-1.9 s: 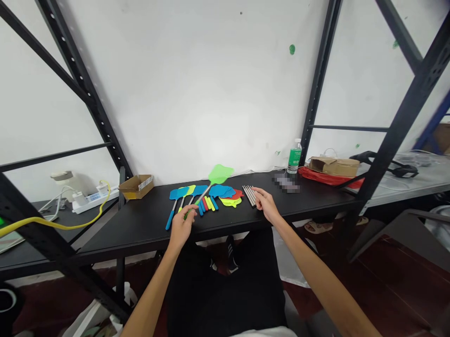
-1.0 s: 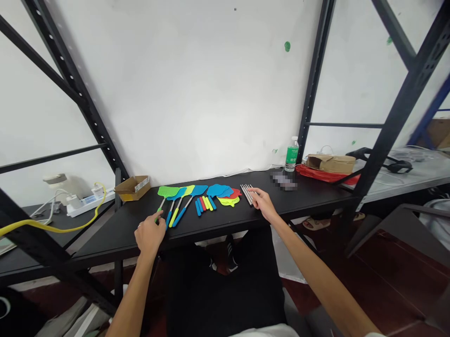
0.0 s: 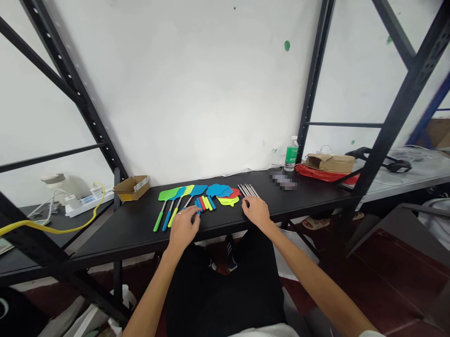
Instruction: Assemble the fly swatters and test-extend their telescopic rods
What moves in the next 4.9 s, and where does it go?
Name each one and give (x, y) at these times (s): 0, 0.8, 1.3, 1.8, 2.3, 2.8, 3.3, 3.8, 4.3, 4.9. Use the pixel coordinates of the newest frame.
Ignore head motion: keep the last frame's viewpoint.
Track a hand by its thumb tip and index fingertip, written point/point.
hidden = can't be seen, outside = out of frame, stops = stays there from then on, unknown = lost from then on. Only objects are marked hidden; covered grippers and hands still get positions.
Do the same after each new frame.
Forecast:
blue handle grip: (197, 206) (195, 217) (198, 214) (217, 218) (223, 216) (221, 217) (206, 216) (196, 214) (202, 214) (208, 220)
silver telescopic rod: (242, 192) (242, 195) (244, 197) (242, 192) (238, 193) (240, 194) (218, 185) (196, 181) (219, 196) (229, 209)
left hand: (197, 215)/(201, 210) (196, 218)/(199, 214) (195, 218)/(199, 210) (215, 223)/(222, 214) (221, 223)/(225, 213) (220, 221)/(225, 213) (208, 216)/(210, 209) (197, 214)/(197, 206) (208, 214)/(210, 210) (214, 220)/(218, 215)
right hand: (245, 202)/(242, 203) (240, 204)/(245, 209) (246, 200)/(248, 206) (237, 197)/(237, 202) (229, 204)/(230, 210) (228, 207)/(224, 209) (233, 202)/(229, 202) (233, 203)/(229, 203) (233, 203)/(229, 202) (231, 206)/(230, 210)

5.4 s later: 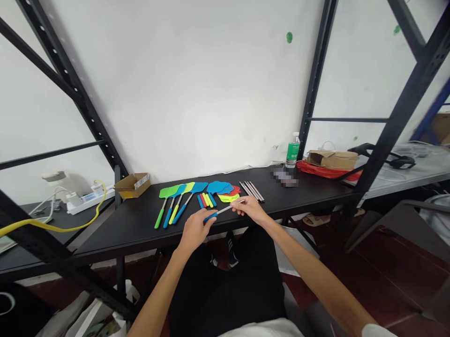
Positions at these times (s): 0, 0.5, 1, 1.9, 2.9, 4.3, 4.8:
blue handle grip: (210, 217) (198, 214) (193, 213) (192, 213) (193, 215) stops
silver telescopic rod: (231, 206) (216, 200) (210, 196) (208, 197) (213, 200) stops
blue swatter head: (225, 188) (225, 188) (225, 188) (213, 190) (243, 187) (240, 189) (240, 190)
left hand: (215, 216)/(219, 212) (202, 213)/(204, 208) (198, 210)/(200, 206) (197, 210)/(199, 206) (200, 213)/(202, 208) stops
right hand: (232, 204)/(231, 206) (231, 206)/(227, 199) (219, 188)/(219, 181) (217, 199)/(224, 183) (236, 199)/(248, 187) (247, 188)/(249, 190) (247, 188)/(248, 190)

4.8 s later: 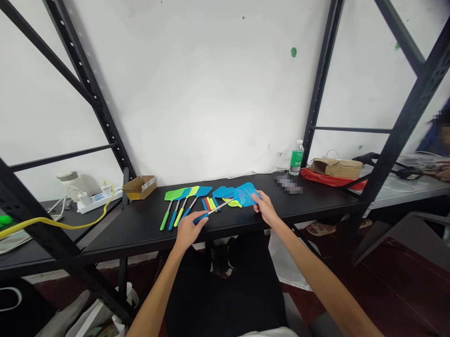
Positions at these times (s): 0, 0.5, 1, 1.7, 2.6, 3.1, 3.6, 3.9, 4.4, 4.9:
blue handle grip: (200, 218) (201, 219) (201, 219) (201, 220) (199, 219) (200, 220) (203, 220) (202, 220) (189, 212) (159, 215)
silver telescopic rod: (221, 206) (221, 207) (221, 208) (220, 209) (219, 210) (219, 210) (222, 211) (221, 211) (200, 192) (164, 198)
blue swatter head: (245, 195) (246, 194) (246, 195) (246, 196) (243, 198) (244, 199) (245, 201) (244, 200) (215, 170) (169, 183)
left hand: (207, 217)/(209, 213) (207, 217)/(209, 213) (208, 218)/(209, 213) (208, 217)/(208, 215) (207, 217)/(208, 215) (207, 218)/(208, 216) (209, 218)/(211, 215) (209, 217)/(210, 216) (192, 212)/(197, 203) (160, 217)/(165, 207)
right hand: (252, 194)/(252, 195) (253, 193)/(254, 195) (253, 194)/(254, 197) (253, 194)/(255, 202) (249, 197)/(256, 209) unknown

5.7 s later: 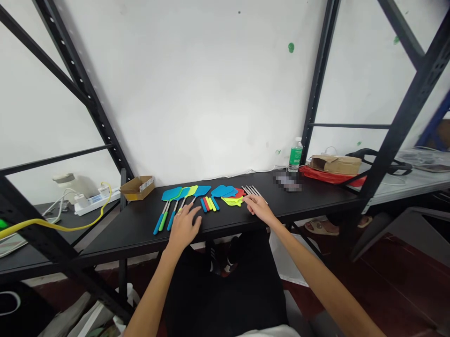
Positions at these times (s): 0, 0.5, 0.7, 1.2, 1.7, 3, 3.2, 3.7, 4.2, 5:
blue handle grip: (203, 205) (203, 205) (203, 205) (203, 211) (202, 215) (208, 216) (210, 218) (213, 220) stops
silver telescopic rod: (247, 192) (247, 192) (247, 192) (250, 193) (248, 198) (248, 195) (249, 195) (250, 198) (245, 202) (239, 204)
left hand: (199, 217)/(200, 208) (208, 220)/(209, 209) (208, 220)/(208, 211) (206, 219)/(205, 218) (199, 221)/(202, 215) (205, 220)/(206, 218) (208, 221)/(208, 220) (211, 221)/(213, 220) stops
right hand: (245, 199)/(243, 203) (245, 203)/(243, 202) (244, 206)/(242, 204) (245, 206)/(242, 205) (251, 207)/(251, 204) (248, 204)/(252, 205) (246, 204)/(248, 205) (246, 198)/(241, 203) (243, 203)/(243, 203) (242, 197)/(239, 203)

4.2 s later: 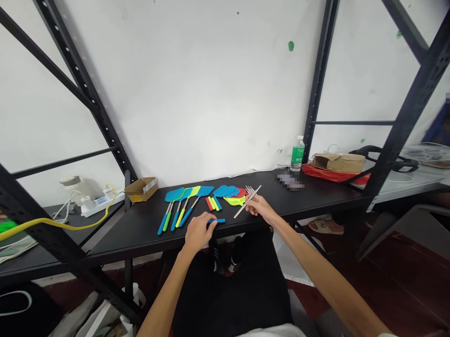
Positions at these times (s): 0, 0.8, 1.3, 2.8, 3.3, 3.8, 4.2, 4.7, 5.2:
blue handle grip: (217, 221) (216, 218) (216, 219) (196, 209) (195, 212) (192, 215) stops
silver telescopic rod: (247, 201) (242, 203) (240, 203) (197, 187) (199, 189) (193, 193) stops
left hand: (215, 221)/(217, 222) (215, 219)/(217, 219) (214, 219)/(217, 218) (199, 209)/(198, 209) (197, 209)/(197, 204) (193, 207)/(198, 201) (193, 207)/(198, 209) (193, 207)/(199, 208) (194, 207)/(199, 205)
right hand: (246, 203)/(245, 202) (245, 196)/(241, 202) (244, 197)/(239, 203) (242, 198)/(237, 204) (240, 201)/(236, 205) (240, 203)/(236, 206) (239, 203)/(235, 206) (239, 203)/(235, 206) (222, 191)/(229, 186)

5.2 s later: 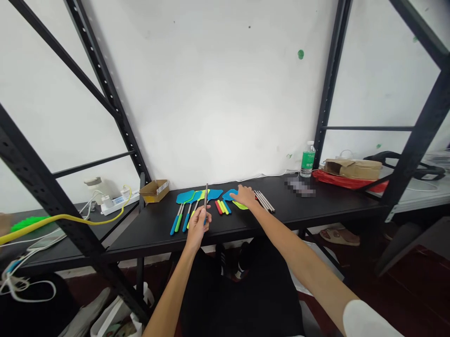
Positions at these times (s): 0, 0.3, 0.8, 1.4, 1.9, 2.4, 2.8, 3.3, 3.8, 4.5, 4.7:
blue handle grip: (205, 218) (204, 218) (205, 219) (214, 221) stops
silver telescopic rod: (206, 198) (206, 198) (206, 198) (229, 208) (228, 214) stops
blue swatter head: (231, 195) (229, 195) (233, 188) (253, 196) (259, 197) (258, 199) (258, 200) (256, 201) stops
left hand: (205, 210)/(210, 208) (205, 210)/(210, 208) (205, 210)/(210, 210) (220, 218)/(224, 217) (220, 221)/(221, 217) (220, 221)/(221, 221) stops
right hand: (232, 195)/(238, 190) (232, 198)/(240, 191) (240, 186)/(241, 191) (258, 199)/(260, 202) (259, 201)/(258, 200) (258, 202)/(257, 201) (259, 202)/(260, 203) (258, 203)/(257, 204) (256, 203)/(259, 208) (257, 201)/(257, 194) (257, 201)/(258, 195)

